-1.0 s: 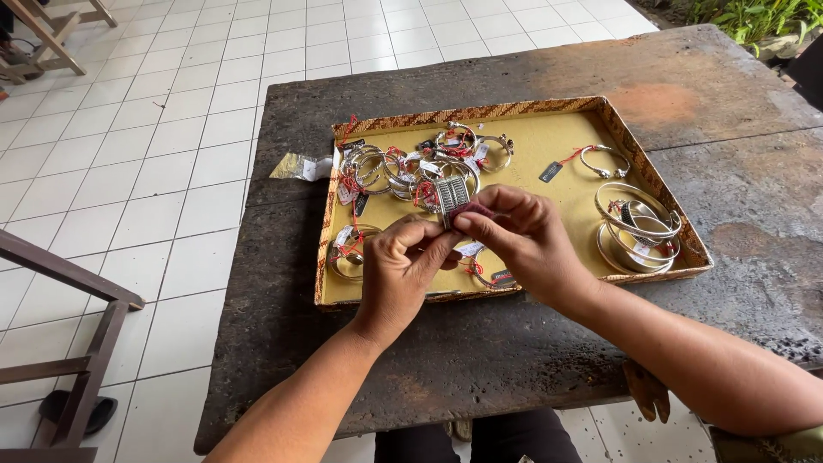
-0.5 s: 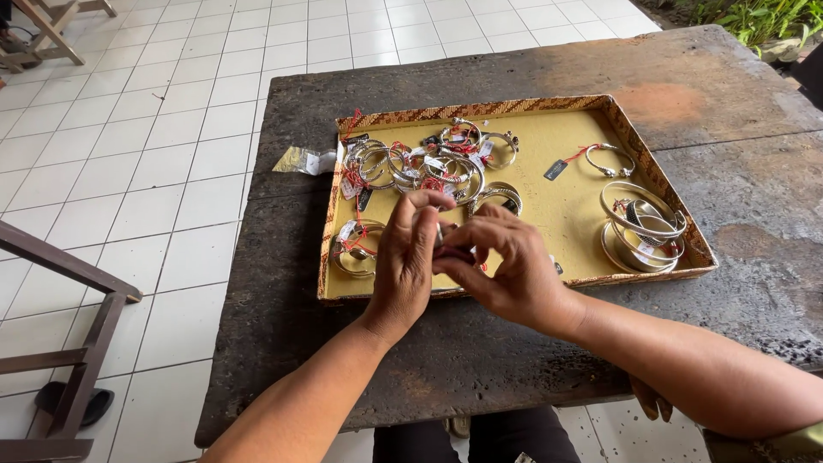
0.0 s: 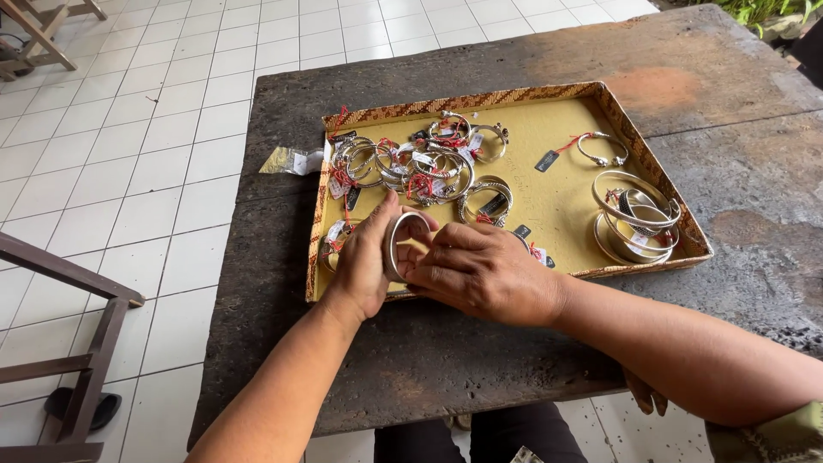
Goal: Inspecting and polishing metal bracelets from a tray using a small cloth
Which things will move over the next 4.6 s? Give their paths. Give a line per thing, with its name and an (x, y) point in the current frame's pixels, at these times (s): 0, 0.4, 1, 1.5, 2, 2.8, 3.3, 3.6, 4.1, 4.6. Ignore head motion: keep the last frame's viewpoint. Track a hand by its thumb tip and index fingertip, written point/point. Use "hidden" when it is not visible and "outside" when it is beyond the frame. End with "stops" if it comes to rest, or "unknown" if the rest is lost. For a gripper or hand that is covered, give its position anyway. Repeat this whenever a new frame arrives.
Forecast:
wide silver cuff bracelet: (408, 246) (426, 227) (433, 225) (431, 218) (430, 224) (435, 219) (451, 228) (461, 234) (456, 240) (448, 238)
small maroon polishing cloth: (443, 238) (447, 229) (452, 216) (435, 233) (465, 186) (462, 209) (436, 229) (436, 232) (438, 223) (440, 235)
left hand: (389, 194)/(430, 222) (410, 200)/(429, 196) (426, 208)/(452, 193) (412, 200)/(436, 196) (401, 196)/(433, 194) (424, 209)/(434, 178) (435, 230)/(441, 178) (452, 241)/(459, 195) (446, 223)/(460, 202) (476, 264)/(467, 208)
right hand: (414, 279)/(414, 275) (410, 271)/(417, 263) (430, 229)/(444, 237) (427, 243)/(424, 229) (460, 178)/(471, 176) (462, 184)/(471, 184) (429, 247)/(434, 235) (441, 232)/(459, 221) (448, 215)/(469, 214) (449, 222)/(467, 232)

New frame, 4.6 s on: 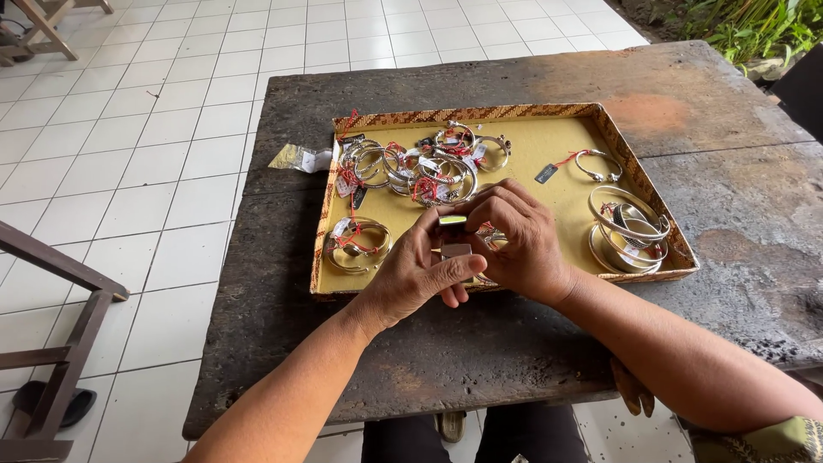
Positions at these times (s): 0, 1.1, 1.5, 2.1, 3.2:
wide silver cuff bracelet: (454, 239) (478, 261) (480, 260) (463, 247) (462, 248)
left hand: (482, 263)/(473, 212) (468, 267)/(500, 248) (477, 258)/(514, 258) (493, 285)/(472, 210) (486, 286)/(478, 219)
right hand: (455, 224)/(472, 234) (460, 263)/(455, 242) (461, 267)/(452, 248) (463, 242)/(471, 231) (465, 222)/(462, 217)

